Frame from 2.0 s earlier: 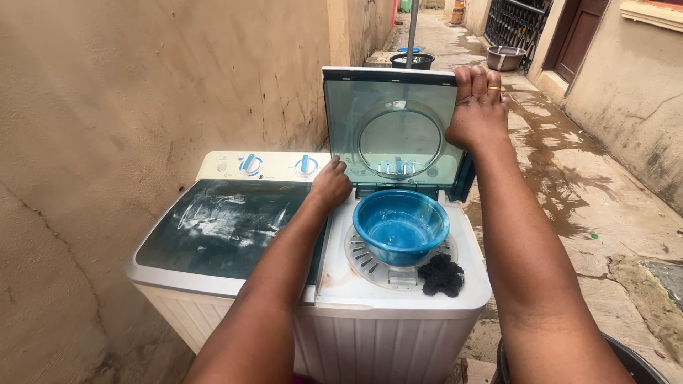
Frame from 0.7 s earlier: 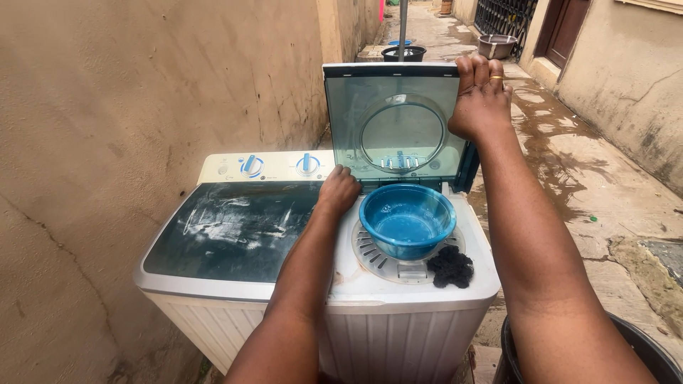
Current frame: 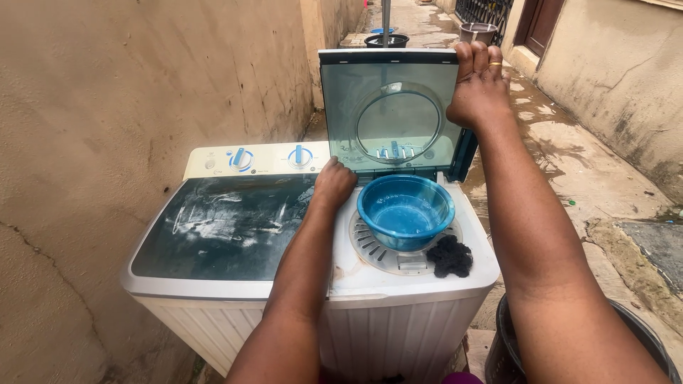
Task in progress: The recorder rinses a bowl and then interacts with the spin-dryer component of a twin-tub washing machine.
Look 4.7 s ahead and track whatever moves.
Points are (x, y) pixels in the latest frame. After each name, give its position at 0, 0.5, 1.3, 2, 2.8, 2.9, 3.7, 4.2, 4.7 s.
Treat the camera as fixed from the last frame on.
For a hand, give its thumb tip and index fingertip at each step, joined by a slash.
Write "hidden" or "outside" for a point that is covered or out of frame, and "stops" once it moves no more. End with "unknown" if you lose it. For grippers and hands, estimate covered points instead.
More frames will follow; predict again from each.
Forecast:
left hand: (348, 182)/(346, 188) (378, 167)/(383, 163) (413, 71)/(406, 80) (367, 107)/(363, 104) (360, 128)/(350, 138) (361, 134)/(350, 140) (368, 149)/(373, 166) (379, 151)/(380, 168) (423, 177)/(413, 196)

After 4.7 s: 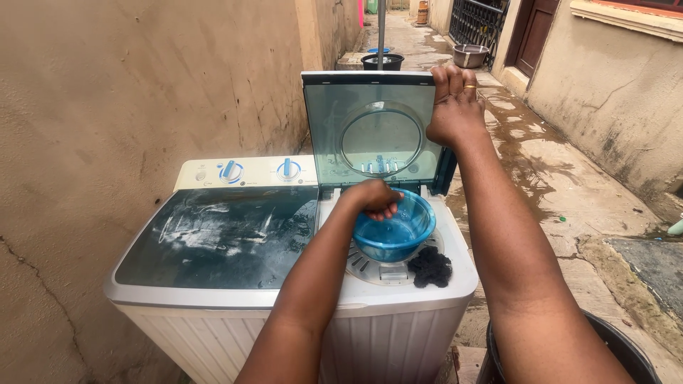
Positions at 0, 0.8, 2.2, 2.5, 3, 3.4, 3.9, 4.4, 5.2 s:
left hand: (403, 191)/(394, 208) (429, 97)/(435, 96) (413, 175)/(419, 183) (395, 228)/(382, 234) (398, 89)/(399, 101) (357, 123)/(348, 116) (349, 159)/(339, 156) (353, 163)/(342, 169) (321, 136)/(305, 127)
right hand: (439, 121)/(436, 69) (444, 118)/(443, 68) (452, 114)/(440, 68) (449, 115)/(440, 68) (450, 116)/(442, 69) (448, 115)/(438, 68) (444, 115)/(438, 67) (444, 116)/(439, 66) (445, 122)/(438, 68)

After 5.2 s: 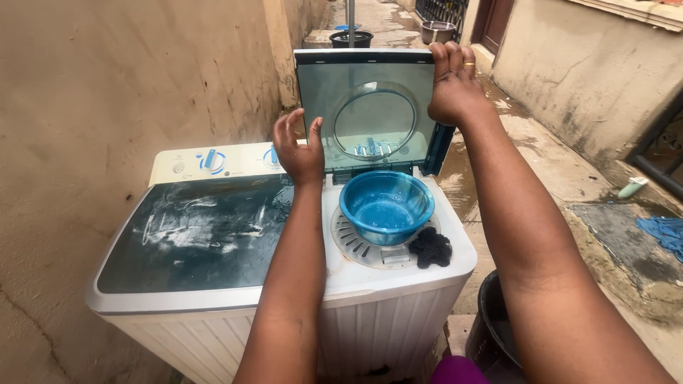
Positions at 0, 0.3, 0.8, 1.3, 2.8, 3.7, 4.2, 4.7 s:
blue plastic bowl: (386, 206) (386, 206) (384, 207) (385, 205) (444, 203) (541, 283) (548, 322) (553, 323)
translucent teal spin-dryer lid: (372, 111) (373, 113) (376, 113) (376, 106) (371, 111) (373, 117) (362, 113) (359, 115)
left hand: (320, 119)/(302, 110) (312, 123)/(299, 96) (315, 134)/(299, 104) (316, 139)/(299, 107) (309, 133)/(297, 105) (307, 134)/(297, 116) (292, 139)/(300, 142) (287, 148)/(291, 157)
right hand: (448, 100)/(440, 42) (453, 110)/(441, 46) (401, 251)/(392, 225) (399, 246)/(390, 231) (470, 255)/(470, 242) (572, 339)/(563, 331) (577, 376)/(555, 365) (573, 373)/(552, 357)

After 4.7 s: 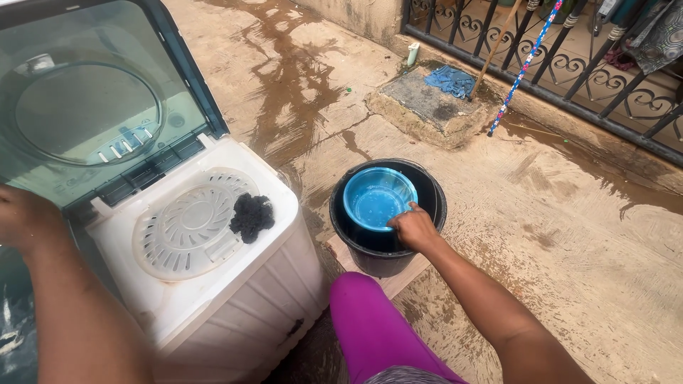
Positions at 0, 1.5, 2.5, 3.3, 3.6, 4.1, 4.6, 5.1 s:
blue plastic bowl: (380, 198) (376, 225) (386, 225) (347, 252) stops
black scrubbing sponge: (251, 217) (251, 217) (251, 217) (251, 217) (242, 213) (237, 222) stops
translucent teal spin-dryer lid: (80, 98) (74, 100) (50, 102) (61, 98) (64, 92) stops
left hand: outside/(16, 197) outside (4, 154)/outside outside outside outside outside outside
right hand: (402, 228)/(387, 226) (389, 236)/(386, 239) (377, 242)/(378, 229) (301, 200)/(300, 190) (238, 201)/(235, 193) (215, 218)/(222, 214) stops

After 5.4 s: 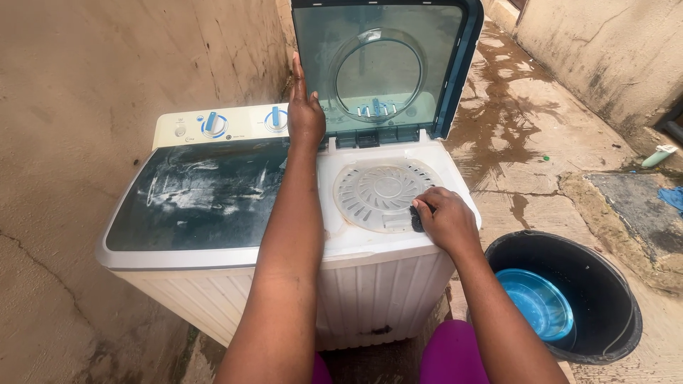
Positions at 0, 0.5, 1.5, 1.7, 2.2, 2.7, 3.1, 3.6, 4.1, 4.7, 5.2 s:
black scrubbing sponge: (417, 218) (418, 218) (425, 213) (426, 212) (433, 202) (384, 189) (384, 198) stops
left hand: (312, 96)/(293, 54) (315, 95)/(292, 54) (317, 95)/(293, 54) (316, 95)/(294, 54) (317, 93)/(292, 53) (319, 90)/(293, 50) (319, 89)/(291, 46) (320, 87)/(291, 42) (322, 84)/(290, 42) (323, 85)/(288, 42) (330, 86)/(295, 42)
right hand: (415, 202)/(419, 204) (416, 202)/(420, 205) (405, 222)/(416, 204) (411, 228)/(414, 205) (426, 211)/(422, 197) (376, 198)/(371, 184) (369, 159)/(357, 155) (351, 145)/(349, 145) (360, 145)/(352, 142) (362, 144)/(361, 141) (385, 147)/(381, 149)

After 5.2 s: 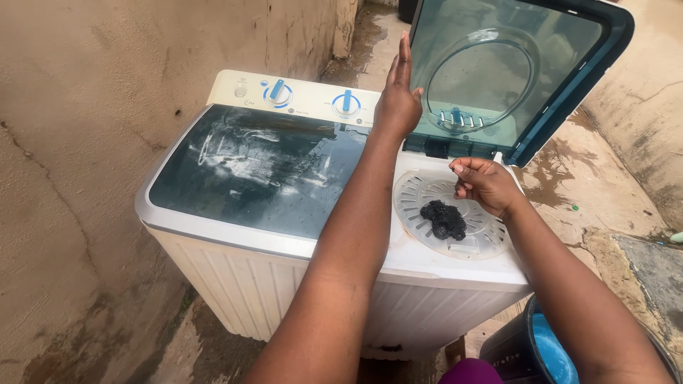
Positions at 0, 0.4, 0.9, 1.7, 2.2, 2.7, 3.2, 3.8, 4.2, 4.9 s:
black scrubbing sponge: (444, 220) (444, 220) (444, 220) (444, 220) (444, 220) (444, 220) (438, 223) (455, 204) (481, 179) (470, 172)
translucent teal spin-dryer lid: (494, 73) (494, 75) (487, 78) (484, 79) (483, 79) (482, 79) (485, 79) (487, 77) (487, 76) (493, 79)
right hand: (458, 167)/(451, 168) (500, 161)/(491, 159) (531, 163)/(520, 160) (551, 187)/(580, 178) (544, 181)/(559, 169) (543, 182)/(545, 173) (453, 218)/(446, 201) (453, 206)/(454, 196) (480, 174)/(486, 161) (472, 170)/(476, 163)

